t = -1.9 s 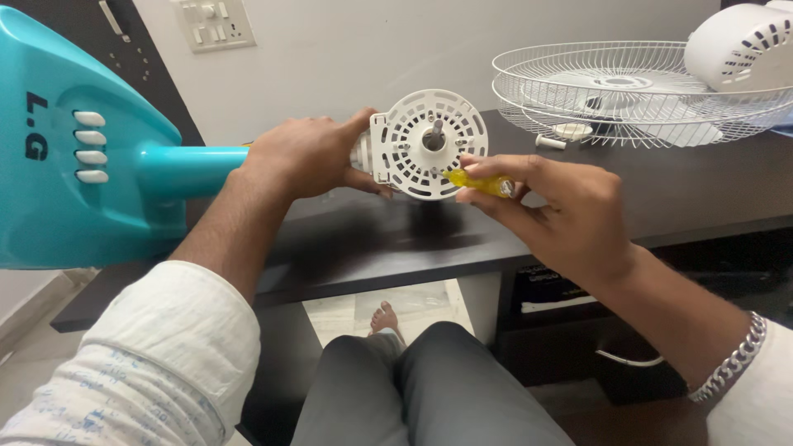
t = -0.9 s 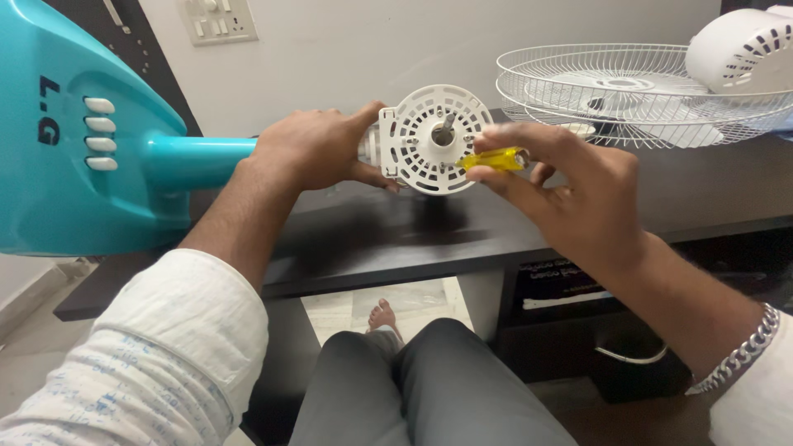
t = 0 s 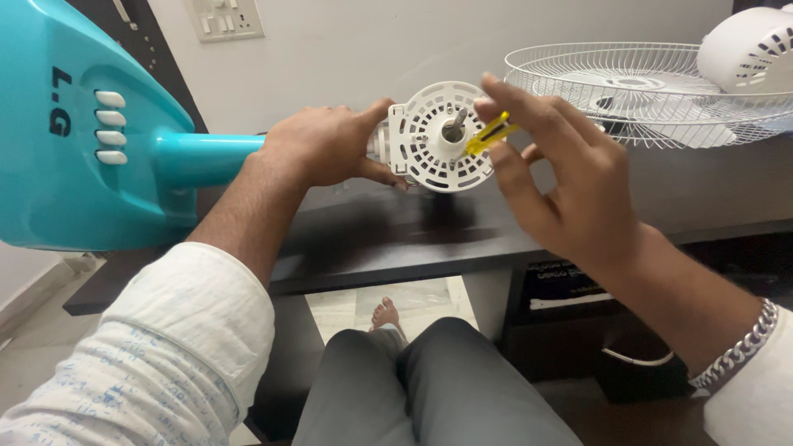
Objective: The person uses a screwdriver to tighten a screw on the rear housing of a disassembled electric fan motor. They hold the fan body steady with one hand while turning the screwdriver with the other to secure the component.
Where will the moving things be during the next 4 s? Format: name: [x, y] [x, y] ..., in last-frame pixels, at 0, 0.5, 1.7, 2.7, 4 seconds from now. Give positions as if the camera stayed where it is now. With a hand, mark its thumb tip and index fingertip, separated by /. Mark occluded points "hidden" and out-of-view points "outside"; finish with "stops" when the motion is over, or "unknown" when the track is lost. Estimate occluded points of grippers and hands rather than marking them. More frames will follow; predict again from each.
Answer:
yellow-handled screwdriver: [486, 138] [482, 137] [476, 133] [467, 140] [472, 135]
right hand: [498, 143]/[492, 88] [488, 131]/[476, 94] [470, 145]/[467, 93] [468, 145]/[457, 105] [468, 148]/[459, 97]

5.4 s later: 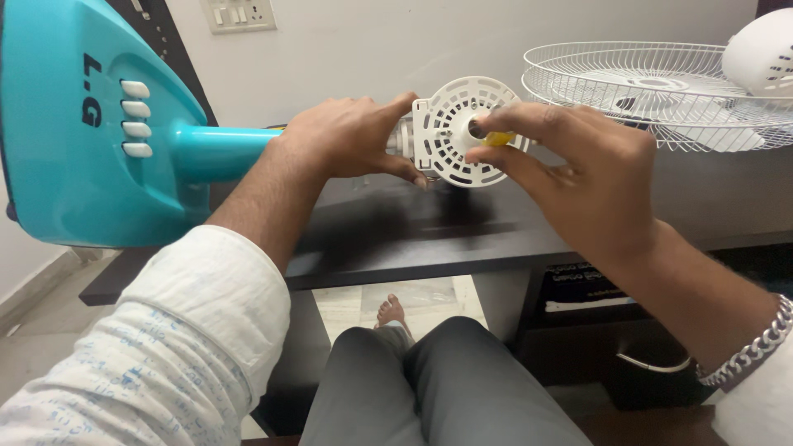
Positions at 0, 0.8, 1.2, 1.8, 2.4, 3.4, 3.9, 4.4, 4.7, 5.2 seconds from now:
yellow-handled screwdriver: [497, 139] [487, 134] [483, 126] [474, 102] [471, 107] [470, 82] [466, 88] [453, 113] [456, 125] [462, 120]
right hand: [477, 156]/[493, 121] [469, 147]/[480, 105] [474, 144]/[479, 92] [486, 94]/[473, 38] [455, 114]/[451, 82] [456, 84]/[452, 26] [461, 93]/[444, 49] [443, 111]/[434, 74] [448, 141]/[434, 96] [467, 128]/[444, 86]

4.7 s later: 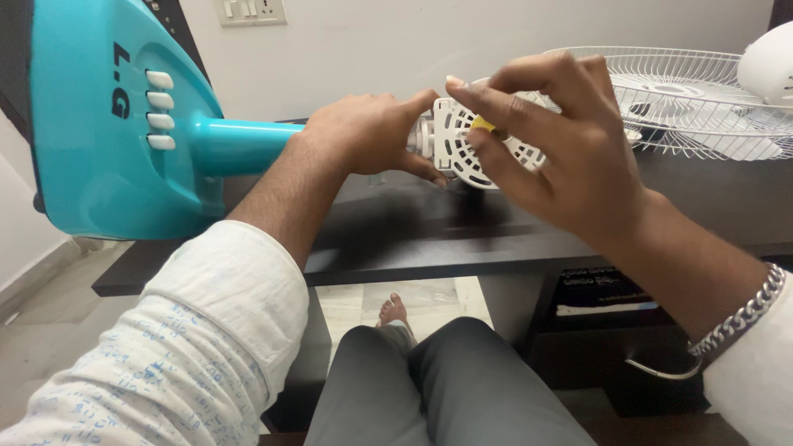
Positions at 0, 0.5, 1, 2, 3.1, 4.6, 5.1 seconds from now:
yellow-handled screwdriver: [481, 124] [488, 118] [488, 94] [468, 106] [482, 97] hidden [650, 146]
left hand: [440, 188]/[429, 99] [441, 191]/[428, 107] [440, 190]/[427, 108] [439, 189]/[426, 104] [441, 190]/[426, 107] [440, 187]/[418, 101] [434, 161]/[420, 121]
right hand: [471, 140]/[461, 94] [491, 127]/[472, 84] [496, 90]/[472, 43] [454, 97]/[441, 74] [481, 99]/[459, 54] [642, 38]/[674, 9] [635, 153]/[654, 139]

